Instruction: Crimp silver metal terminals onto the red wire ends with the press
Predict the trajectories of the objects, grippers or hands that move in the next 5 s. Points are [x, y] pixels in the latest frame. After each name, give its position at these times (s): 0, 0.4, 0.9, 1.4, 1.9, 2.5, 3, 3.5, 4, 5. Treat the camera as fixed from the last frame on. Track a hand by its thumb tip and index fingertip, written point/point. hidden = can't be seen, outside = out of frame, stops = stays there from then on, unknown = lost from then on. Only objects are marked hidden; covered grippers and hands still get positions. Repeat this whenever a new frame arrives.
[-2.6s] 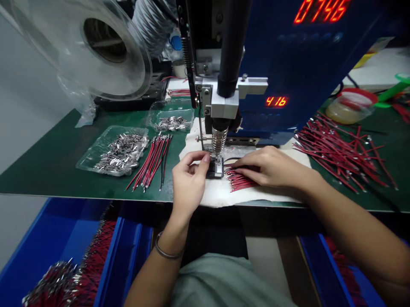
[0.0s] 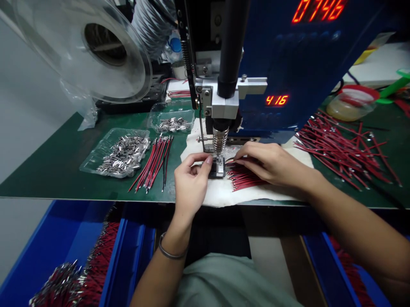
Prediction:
small silver metal terminal: [214, 159] [216, 159] [216, 162] [215, 167] stops
left hand: [213, 159]/[211, 158] [216, 161]/[214, 162] [215, 163]/[213, 165] [213, 168]/[210, 168] stops

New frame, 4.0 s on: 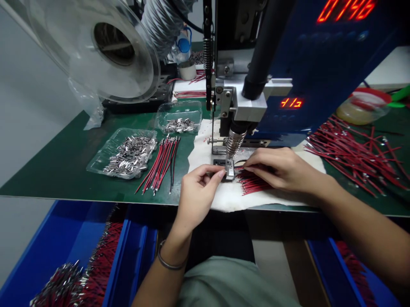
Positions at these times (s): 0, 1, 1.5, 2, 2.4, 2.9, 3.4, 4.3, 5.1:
small silver metal terminal: [226, 171] [227, 170] [225, 170] [221, 167] [219, 165] [219, 166] [219, 162] [214, 154] [220, 156]
left hand: [225, 172]/[224, 171] [225, 172]/[222, 170] [224, 171]/[222, 171] [220, 169]/[218, 167] [218, 167]/[218, 166] [218, 168]/[216, 166] [218, 167]/[221, 161] [212, 155]/[203, 162] [219, 156]/[213, 157]

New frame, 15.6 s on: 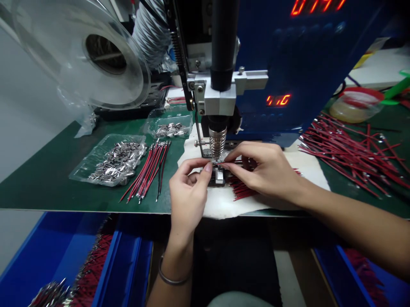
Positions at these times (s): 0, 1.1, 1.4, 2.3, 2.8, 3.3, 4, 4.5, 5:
left hand: [213, 166]/[209, 163] [214, 167]/[210, 167] [213, 167]/[210, 167] [213, 164]/[207, 168] [212, 163]/[208, 168] [205, 161]/[207, 171] [209, 162]/[208, 167] stops

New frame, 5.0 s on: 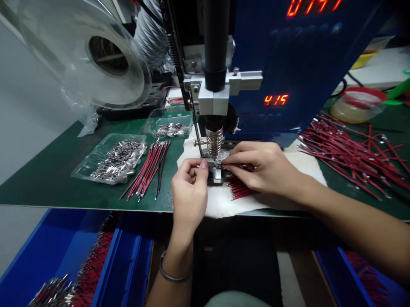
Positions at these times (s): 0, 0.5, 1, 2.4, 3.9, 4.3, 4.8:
right hand: [231, 166]/[221, 166] [229, 168]/[221, 167] [244, 170]/[236, 161] [253, 168]/[251, 172] [229, 168]/[221, 169] stops

